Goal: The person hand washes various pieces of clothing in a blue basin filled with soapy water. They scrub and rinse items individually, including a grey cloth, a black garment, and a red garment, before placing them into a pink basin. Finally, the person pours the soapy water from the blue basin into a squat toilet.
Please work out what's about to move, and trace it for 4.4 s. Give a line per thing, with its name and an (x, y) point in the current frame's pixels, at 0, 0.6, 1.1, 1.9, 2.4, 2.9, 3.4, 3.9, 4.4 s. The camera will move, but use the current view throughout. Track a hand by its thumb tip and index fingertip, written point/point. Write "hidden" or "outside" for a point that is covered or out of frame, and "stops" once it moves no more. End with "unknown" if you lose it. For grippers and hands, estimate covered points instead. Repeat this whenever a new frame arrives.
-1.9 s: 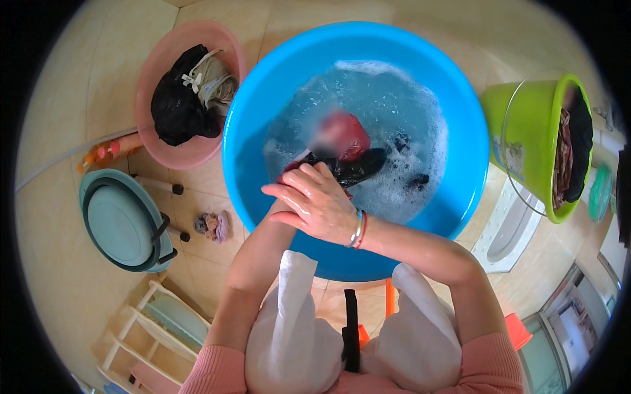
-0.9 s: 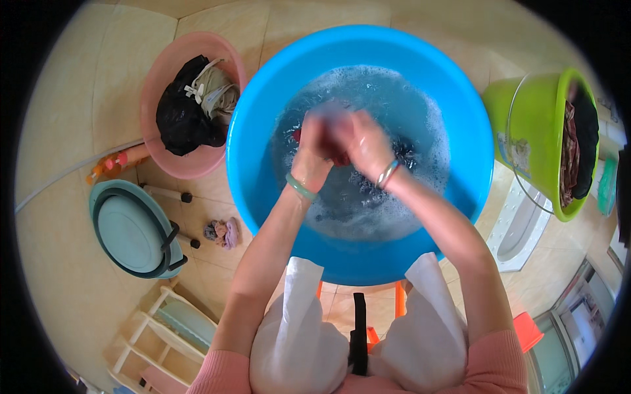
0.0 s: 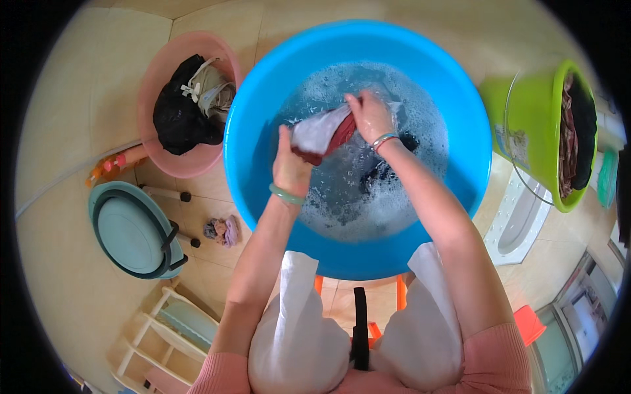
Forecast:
red garment with white lining: (323, 135) (312, 151) (328, 147) (313, 148) (327, 141) (321, 137) (314, 132) (324, 114) (314, 134)
left hand: (285, 129)/(305, 124) (308, 116)/(321, 123) (301, 127)/(319, 123) (303, 118)/(324, 129) (292, 128)/(306, 122) (304, 121)/(323, 121) (300, 128)/(314, 135) (301, 143)/(295, 141) (296, 111)/(314, 108)
right hand: (350, 102)/(358, 102) (277, 218)/(294, 206) (339, 109)/(346, 113) (268, 213)/(283, 204) (349, 107)/(354, 110) (304, 173)/(307, 166) (291, 152)/(302, 154) (361, 112)/(366, 102) (307, 185)/(300, 180)

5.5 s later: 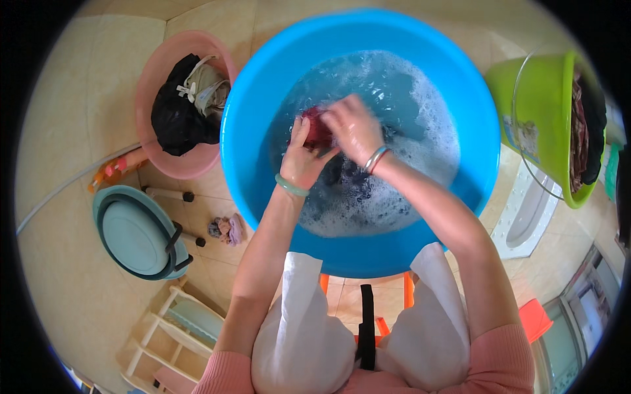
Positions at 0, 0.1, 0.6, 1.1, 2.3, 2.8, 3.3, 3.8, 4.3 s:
red garment with white lining: (317, 128) (315, 121) (320, 178) (323, 121) (335, 154) (193, 117) (212, 80) stops
small black garment: (350, 167) (350, 167) (350, 167) (350, 167) (350, 167) (350, 167) (380, 161) (363, 150) (344, 180)
left hand: (300, 122)/(314, 115) (299, 121)/(317, 114) (293, 121)/(316, 112) (293, 130)/(285, 127) (361, 163)/(347, 147) (171, 129)/(211, 92) (313, 141)/(307, 123) (336, 141)/(370, 150) (315, 136)/(337, 132)
right hand: (326, 125)/(330, 118) (291, 168)/(297, 158) (288, 131)/(298, 133) (357, 116)/(361, 103) (316, 118)/(314, 125) (356, 123)/(360, 109) (381, 154)/(384, 147) (348, 173)/(347, 163) (323, 137)/(329, 139)

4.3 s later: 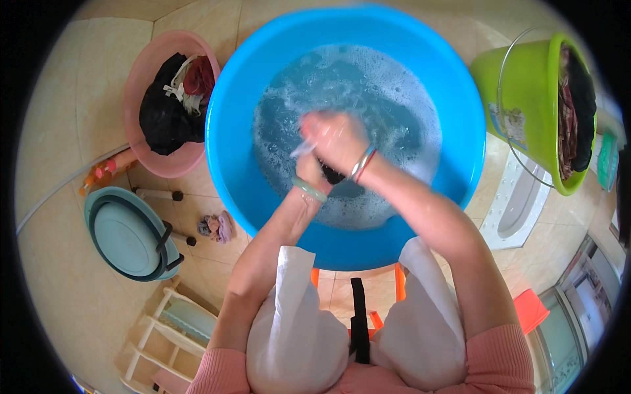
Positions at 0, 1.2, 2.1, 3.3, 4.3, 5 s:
small black garment: (332, 170) (344, 130) (343, 125) (341, 134) (331, 134) (331, 117)
left hand: (304, 127)/(326, 123) (307, 121)/(326, 120) (316, 122)/(328, 124) (312, 120)/(320, 126) (304, 121)/(316, 127) (311, 127)/(324, 132)
right hand: (312, 128)/(318, 131) (372, 98)/(367, 107) (365, 125)/(362, 118) (352, 115)/(352, 121) (293, 138)/(304, 142) (306, 124)/(316, 128)

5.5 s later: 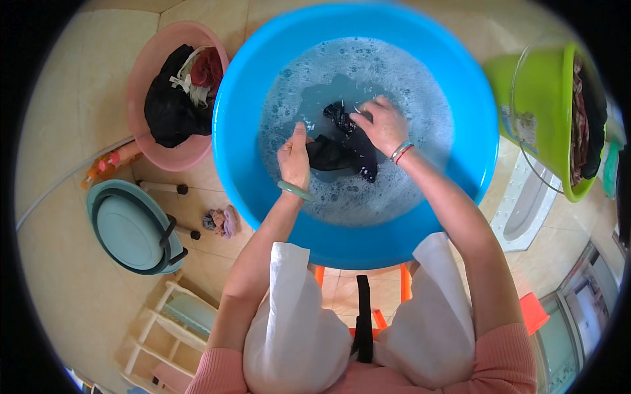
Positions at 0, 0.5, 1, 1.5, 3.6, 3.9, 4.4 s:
small black garment: (343, 146) (345, 149) (353, 155) (348, 141) (349, 129) (349, 134) (346, 160)
left hand: (302, 123)/(313, 141) (316, 133)/(322, 139) (345, 143)/(345, 146) (325, 113)/(333, 127) (338, 132)/(343, 130) (327, 120)/(337, 121) (325, 119)/(339, 134)
right hand: (353, 109)/(363, 101) (361, 114)/(365, 119) (370, 119)/(375, 105) (355, 126)/(359, 107) (368, 103)/(369, 111) (359, 126)/(363, 115) (323, 109)/(327, 119)

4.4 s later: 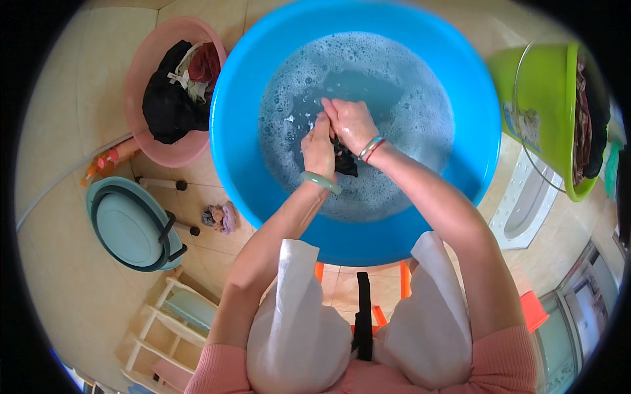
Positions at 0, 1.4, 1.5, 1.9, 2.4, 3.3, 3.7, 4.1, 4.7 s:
small black garment: (343, 158) (334, 137) (334, 135) (319, 136) (320, 117) (319, 155) (318, 125) (304, 135) (331, 126)
left hand: (321, 115)/(336, 131) (308, 129)/(320, 134) (298, 130)/(313, 129) (286, 101)/(302, 109) (319, 134)/(306, 97) (295, 110)/(312, 110) (301, 125)/(297, 108) (306, 97)/(317, 101) (302, 107)/(314, 112)
right hand: (320, 105)/(324, 115) (295, 140)/(309, 143) (291, 148)/(300, 145) (343, 115)/(339, 136) (352, 144)/(347, 110) (300, 118)/(303, 120) (354, 131)/(354, 118) (288, 182)/(290, 166) (348, 92)/(352, 90)

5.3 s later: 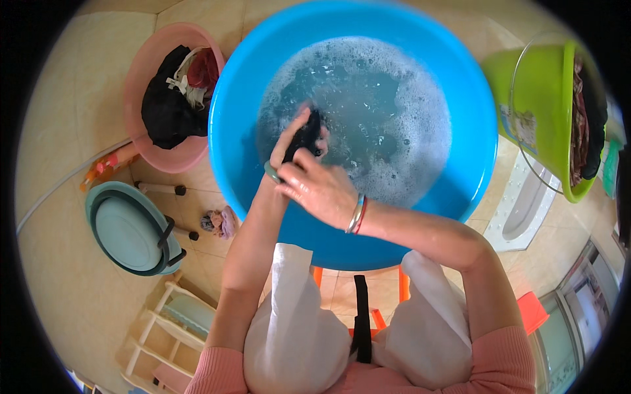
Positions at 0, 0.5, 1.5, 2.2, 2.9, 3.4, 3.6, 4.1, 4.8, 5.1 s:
small black garment: (306, 138) (328, 145) (306, 128) (313, 118) (338, 130) (324, 128) (315, 135) (336, 130) (310, 137) (320, 166)
left hand: (302, 109)/(311, 109) (315, 119)/(329, 122) (287, 111)/(310, 113) (300, 112)/(318, 111) (299, 104)/(312, 112) (300, 125)/(318, 116) (308, 106)/(329, 118) (307, 112)/(321, 109) (312, 121)/(327, 108) (302, 121)/(319, 119)
right hand: (284, 192)/(290, 178) (323, 104)/(329, 103) (270, 153)/(282, 150) (311, 146)/(306, 141) (352, 91)/(356, 90) (289, 177)/(301, 165) (267, 199)/(290, 189) (347, 91)/(353, 93) (266, 201)/(287, 196) (293, 130)/(302, 130)

